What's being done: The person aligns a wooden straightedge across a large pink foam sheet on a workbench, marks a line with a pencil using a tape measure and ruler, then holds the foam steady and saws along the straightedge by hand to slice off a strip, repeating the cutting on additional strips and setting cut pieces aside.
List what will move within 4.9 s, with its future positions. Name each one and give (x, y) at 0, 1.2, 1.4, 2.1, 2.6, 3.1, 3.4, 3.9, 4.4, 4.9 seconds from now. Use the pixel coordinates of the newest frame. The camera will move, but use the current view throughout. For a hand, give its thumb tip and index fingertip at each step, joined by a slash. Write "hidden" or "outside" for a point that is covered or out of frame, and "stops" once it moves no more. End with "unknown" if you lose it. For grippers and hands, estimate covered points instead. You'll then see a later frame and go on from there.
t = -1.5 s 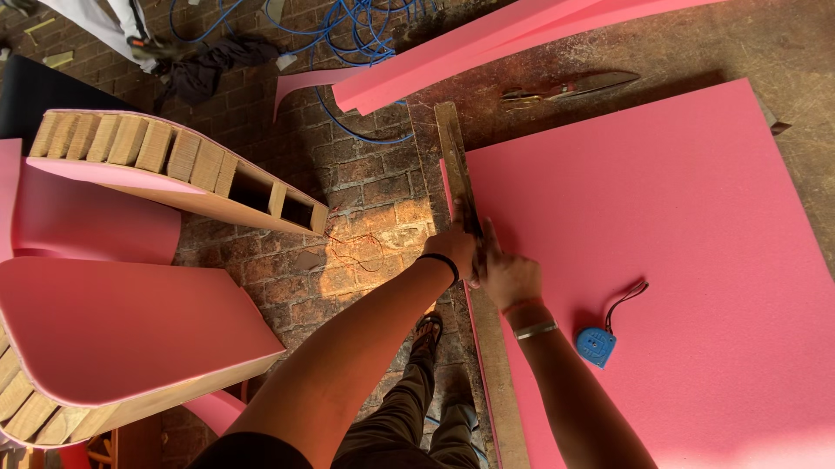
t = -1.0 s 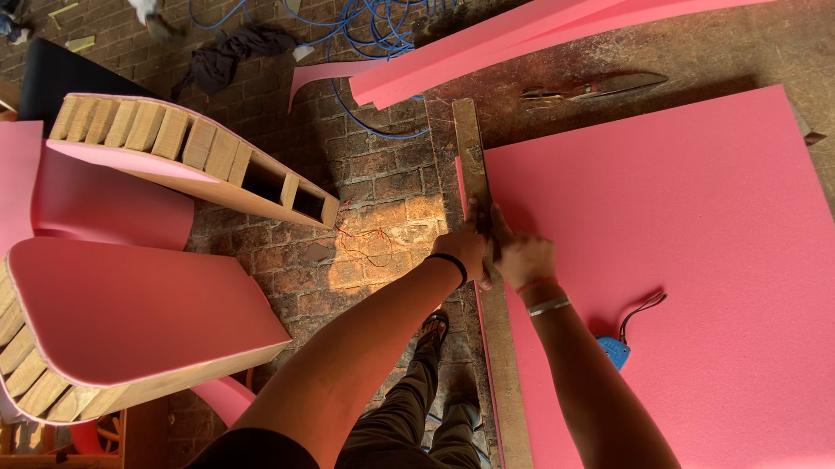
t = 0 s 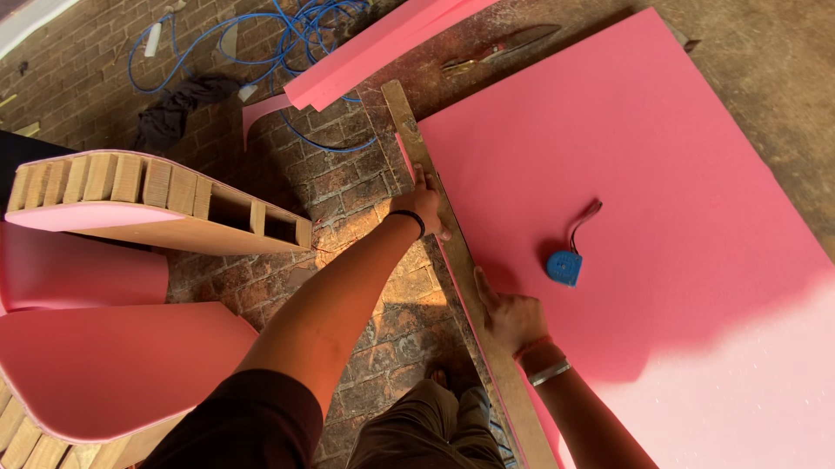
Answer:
long wooden straightedge: (467, 287) (522, 425) (522, 422) (535, 453) (518, 421) (487, 341) (492, 348) (494, 358) (489, 358) (514, 421)
steel ruler blade: (475, 271) outside outside outside outside (493, 347) (458, 265) (469, 299) (528, 454) outside
left hand: (445, 239)/(426, 171) outside/(499, 445) outside outside outside (469, 337)/(437, 256) (477, 356)/(450, 271) (479, 357)/(451, 271) (484, 360)/(462, 321) outside/(510, 429)
right hand: (495, 312)/(482, 269) outside outside outside outside (518, 417)/(520, 385) (471, 300)/(470, 265) (477, 338)/(475, 295) outside/(540, 460) outside

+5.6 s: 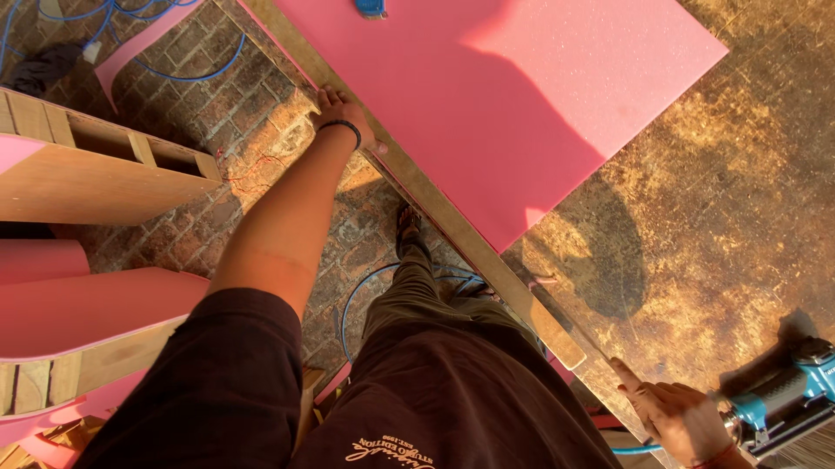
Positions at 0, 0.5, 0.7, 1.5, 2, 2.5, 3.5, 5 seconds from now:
long wooden straightedge: (391, 156) (406, 122) (434, 118) (441, 91) (441, 91) (441, 91) (441, 91) (467, 63)
steel ruler blade: (574, 328) (559, 153) (573, 136) (497, 126) (493, 126) (337, 86) outside outside
long pink foam strip: hidden (359, 136) (378, 148) (350, 154) (243, 151) (93, 122) outside outside
left hand: (386, 151)/(341, 88) (380, 126)/(335, 87) (387, 149)/(340, 132) (368, 152)/(371, 156) (267, 167)/(253, 160) (98, 179)/(81, 160) outside outside
right hand: (631, 402)/(614, 349) (563, 221)/(562, 225) (583, 195)/(585, 198) (509, 181)/(502, 185) (500, 174)/(496, 177) (369, 153)/(367, 140) (290, 6)/(292, 5) outside

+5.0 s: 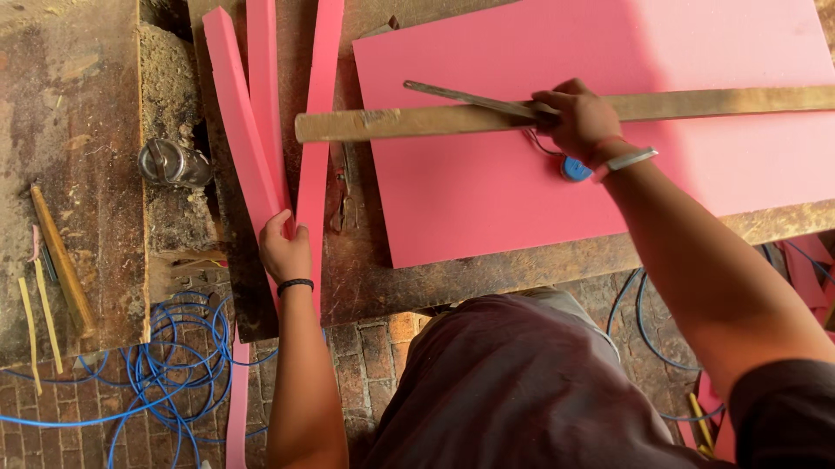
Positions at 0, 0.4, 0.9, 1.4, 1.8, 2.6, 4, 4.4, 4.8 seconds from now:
long wooden straightedge: (639, 107) (610, 93) (543, 132) stops
steel ruler blade: (483, 102) (532, 91) (610, 157) (583, 159) (589, 147) (582, 176) (433, 196) (400, 213) (391, 240)
blue tape measure: (575, 168) (575, 168) (594, 157) (493, 237) (446, 281) (432, 389) (466, 287) (440, 296) (437, 293)
large pink foam sheet: (600, 130) (600, 130) (600, 130) (600, 130) (559, 101) (537, 137) stops
long pink foam strip: (313, 182) (300, 199) stops
left hand: (302, 221)/(286, 210) (406, 215)/(388, 202) (574, 188)/(573, 151) (470, 222)/(473, 229) (417, 253)/(434, 259) (409, 340)/(426, 342) (472, 259)/(464, 270) (443, 285)/(445, 286) (441, 283)/(443, 282)
right hand: (538, 126)/(536, 96) (582, 126)/(583, 115) (647, 185)/(646, 189) (606, 201)/(607, 212) (571, 204)/(569, 216) (551, 215)/(563, 225) (472, 239)/(477, 236) (441, 246)/(440, 241) (441, 263)/(443, 258)

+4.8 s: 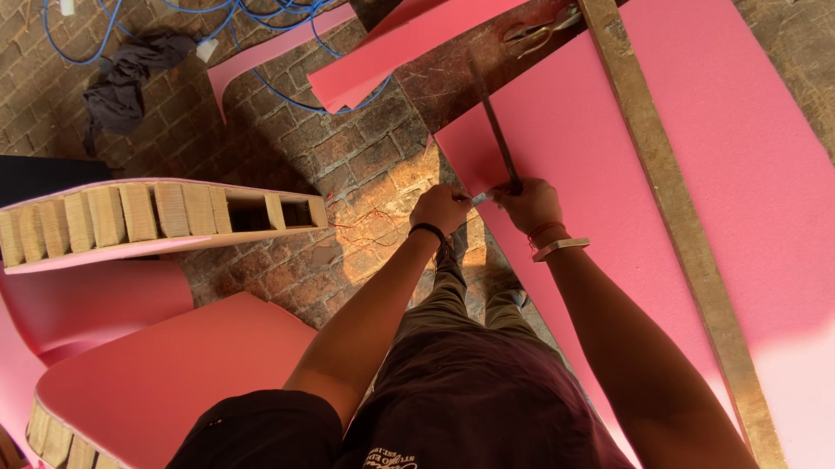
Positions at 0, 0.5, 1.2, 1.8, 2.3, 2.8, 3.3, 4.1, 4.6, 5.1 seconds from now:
steel ruler blade: (496, 130) (526, 142) (535, 234) (537, 234) (533, 228) (531, 221) (578, 263) outside outside outside
blue tape measure: (458, 199) (456, 198) (463, 195) (465, 195) (465, 194) (464, 193) (459, 204) (563, 426) (575, 447) (580, 421)
left hand: (467, 201)/(469, 204) (465, 198)/(467, 200) (467, 197)/(474, 199) (468, 196)/(475, 197) (468, 197)/(475, 199) (470, 195)/(472, 197) (472, 210)/(472, 210) (589, 421)/(586, 421) (594, 439)/(591, 437) (590, 422)/(588, 418)
right hand: (490, 193)/(496, 194) (522, 198)/(521, 199) (554, 281)/(552, 268) (557, 279)/(555, 269) (561, 273)/(556, 257) (568, 273)/(562, 258) (605, 312)/(603, 292) outside outside outside

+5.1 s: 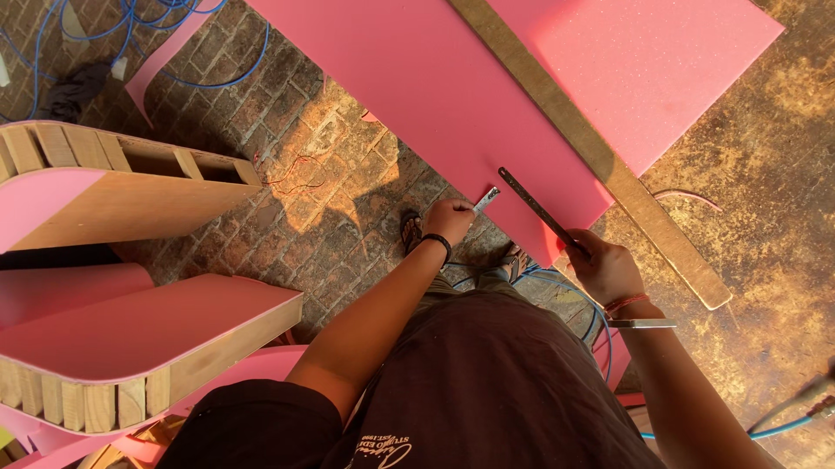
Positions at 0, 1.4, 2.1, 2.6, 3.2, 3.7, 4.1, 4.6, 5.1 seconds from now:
long wooden straightedge: (548, 99) (548, 99) (548, 99) (545, 96) (460, 169) (441, 182) (432, 178) (425, 174) (422, 195)
steel ruler blade: (540, 212) (541, 211) (558, 99) (542, 36) (473, 142) (461, 157) (461, 164) (451, 161) (607, 323)
blue tape measure: (465, 215) (470, 210) (419, 148) (413, 98) (404, 28) stops
left hand: (473, 212)/(475, 213) (477, 208)/(481, 210) (432, 141)/(435, 141) (439, 70)/(453, 62) (376, 80)/(388, 33) (363, 114)/(375, 85) (362, 115)/(373, 87) (360, 115)/(372, 89) (422, 115)/(426, 110)
right hand: (569, 248)/(566, 237) (577, 246)/(570, 230) (558, 151)/(567, 133) (524, 93)/(551, 76) (455, 176)/(478, 156) (446, 189)/(467, 173) (448, 194)/(467, 176) (439, 187)/(460, 168) (559, 299)/(558, 304)

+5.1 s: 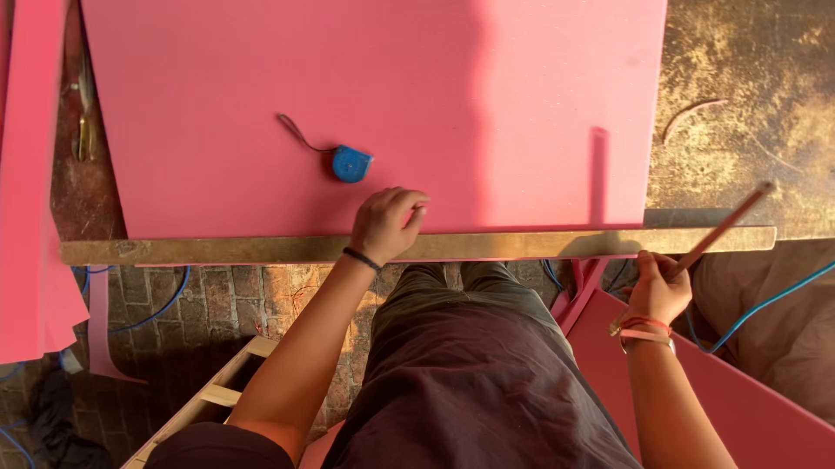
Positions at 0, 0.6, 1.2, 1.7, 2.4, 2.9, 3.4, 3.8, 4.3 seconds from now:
long wooden straightedge: (437, 246) (459, 259) (450, 251) (445, 249) (457, 241) (463, 245) (459, 243) (423, 231) (365, 227)
steel ruler blade: (711, 237) (705, 274) (699, 262) (695, 257) (554, 179) (550, 229) (564, 223) (443, 148) (283, 153)
left hand: (423, 208)/(423, 202) (536, 225)/(521, 153) (540, 226)/(521, 152) (542, 226)/(523, 150) (468, 196)/(462, 182) (479, 196)/(473, 165) (475, 194)/(473, 163) (342, 191)/(327, 178) (318, 231)/(228, 226)
right hand: (651, 248)/(650, 250) (651, 264)/(649, 267) (655, 252)/(654, 262) (658, 253)/(653, 259) (572, 227)/(579, 206) (593, 258)/(591, 224) (603, 247)/(606, 217) (503, 192)/(499, 192) (355, 191)/(339, 168)

